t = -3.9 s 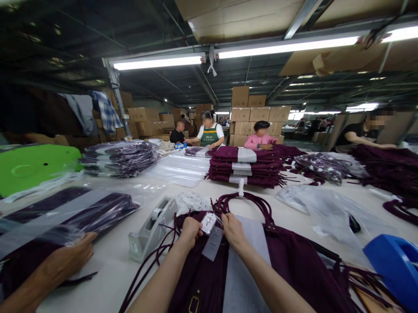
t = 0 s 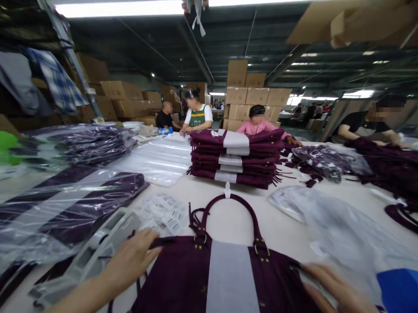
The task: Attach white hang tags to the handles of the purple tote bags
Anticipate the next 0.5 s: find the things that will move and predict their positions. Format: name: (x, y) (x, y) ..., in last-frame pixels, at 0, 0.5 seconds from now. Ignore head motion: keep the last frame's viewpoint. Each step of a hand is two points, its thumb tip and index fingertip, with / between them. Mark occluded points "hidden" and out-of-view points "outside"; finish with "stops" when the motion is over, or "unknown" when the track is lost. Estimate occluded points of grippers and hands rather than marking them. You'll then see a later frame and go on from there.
stack of purple tote bags: (230, 287) outside
left hand: (158, 244)/(159, 241) outside
right hand: (305, 283)/(294, 267) outside

